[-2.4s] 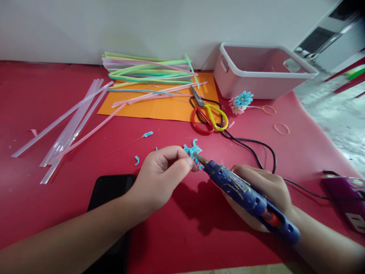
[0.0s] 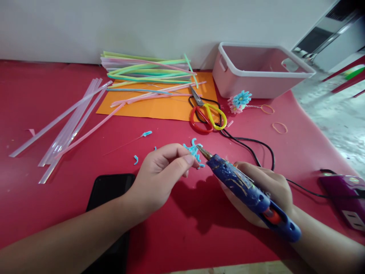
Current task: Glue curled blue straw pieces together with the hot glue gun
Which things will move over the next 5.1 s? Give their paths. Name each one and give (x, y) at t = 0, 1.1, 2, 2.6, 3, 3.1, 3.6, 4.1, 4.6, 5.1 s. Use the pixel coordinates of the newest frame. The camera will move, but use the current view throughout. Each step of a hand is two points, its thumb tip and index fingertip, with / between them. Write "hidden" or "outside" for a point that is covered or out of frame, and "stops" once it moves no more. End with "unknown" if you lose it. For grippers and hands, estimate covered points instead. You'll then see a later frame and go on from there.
blue hot glue gun: (251, 193) (254, 199) (252, 198) (251, 196) (286, 168) (279, 155) (262, 159) (258, 152) (256, 154) (278, 188)
curled blue straw piece: (194, 151) (195, 152) (196, 152) (196, 152) (210, 170) (214, 181) (216, 191) (218, 185) (222, 191) (205, 157)
left hand: (191, 157)/(192, 170) (191, 159)/(194, 170) (190, 158)/(194, 170) (191, 159)/(195, 170) (203, 174)/(194, 184) (208, 183)/(197, 192) (209, 196)/(197, 200) (209, 182)/(212, 185) (217, 190)/(214, 194) (208, 161)/(201, 168)
right hand: (225, 184)/(229, 186) (228, 186)/(233, 189) (228, 186)/(231, 188) (226, 187)/(231, 188) (228, 175)/(236, 172) (228, 174)/(236, 167) (222, 189)/(229, 174) (225, 178)/(229, 165) (226, 177)/(227, 168) (230, 182)/(240, 186)

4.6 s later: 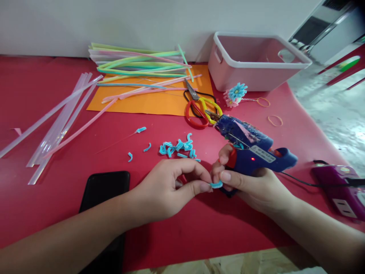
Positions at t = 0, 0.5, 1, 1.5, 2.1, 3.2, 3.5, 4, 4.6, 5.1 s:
blue hot glue gun: (250, 147) (272, 180) (264, 189) (262, 188) (262, 189) (254, 191) (252, 192) (254, 190) (249, 189) (249, 188)
curled blue straw piece: (217, 185) (199, 152) (197, 150) (197, 149) (196, 149) (196, 149) (195, 148) (196, 149) (194, 148) (194, 148)
left hand: (212, 185)/(209, 189) (202, 156)/(194, 163) (200, 155)/(192, 160) (199, 154)/(189, 161) (200, 154)/(188, 159) (200, 155)/(187, 160) (201, 154)/(186, 159) (198, 155)/(189, 160) (198, 153)/(186, 160) (198, 154)/(186, 160)
right hand: (220, 172)/(222, 163) (225, 176)/(235, 179) (230, 176)/(237, 182) (229, 178)/(235, 180) (227, 176)/(237, 181) (229, 179)/(235, 180) (229, 180)/(233, 181) (228, 177)/(234, 178) (230, 179)/(238, 182) (230, 177)/(237, 182)

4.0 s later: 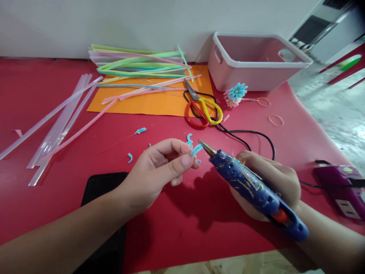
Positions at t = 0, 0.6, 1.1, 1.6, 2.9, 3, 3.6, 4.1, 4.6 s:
blue hot glue gun: (255, 191) (250, 190) (250, 189) (249, 188) (253, 190) (254, 190) (266, 191) (262, 194) (270, 166)
left hand: (198, 156)/(189, 161) (198, 154)/(185, 161) (197, 155)/(185, 160) (197, 154)/(187, 159) (198, 157)/(187, 162) (198, 157)/(187, 162) (200, 158)/(189, 160) (203, 159)/(192, 161) (204, 163)/(194, 161)
right hand: (228, 178)/(235, 179) (230, 180)/(239, 183) (231, 178)/(238, 183) (228, 179)/(238, 183) (230, 179)/(237, 182) (229, 179)/(236, 181) (231, 172)/(239, 179) (228, 177)/(235, 181) (228, 182)/(232, 186)

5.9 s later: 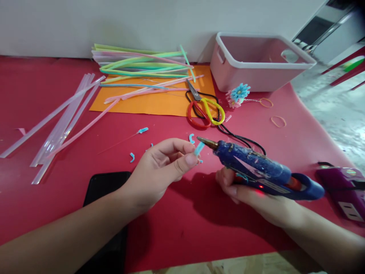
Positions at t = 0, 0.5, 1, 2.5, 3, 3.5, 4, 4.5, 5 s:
blue hot glue gun: hidden (262, 177) (258, 192) hidden (268, 188) (264, 197) (260, 198) (263, 205) (261, 204)
curled blue straw piece: (199, 148) (198, 151) (198, 152) (205, 154) (203, 153) (203, 153) (202, 155) (202, 153) (200, 150)
left hand: (204, 156)/(193, 157) (204, 157)/(191, 159) (200, 158)/(191, 163) (203, 161)/(198, 165) (202, 158)/(197, 161) (202, 161)/(196, 166) (201, 162)/(192, 169) (200, 160)/(192, 167) (198, 158)/(191, 164)

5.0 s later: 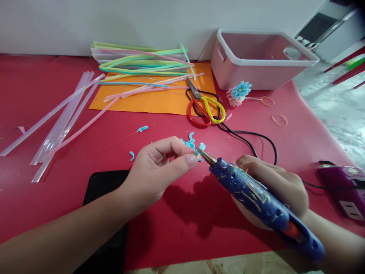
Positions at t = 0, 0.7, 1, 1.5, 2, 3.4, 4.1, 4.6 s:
blue hot glue gun: (261, 202) (270, 199) (270, 193) (271, 191) hidden (284, 189) (274, 153) (269, 150)
curled blue straw piece: (200, 148) (201, 149) (200, 148) (201, 150) (201, 148) (215, 174) (224, 192) (223, 189)
left hand: (197, 156)/(190, 163) (199, 156)/(192, 163) (202, 156)/(194, 157) (202, 158)/(195, 159) (201, 157)/(196, 160) (201, 168)/(205, 178) (209, 183)/(216, 193) (211, 185)/(214, 190)
right hand: (233, 182)/(238, 188) (233, 178)/(241, 186) stops

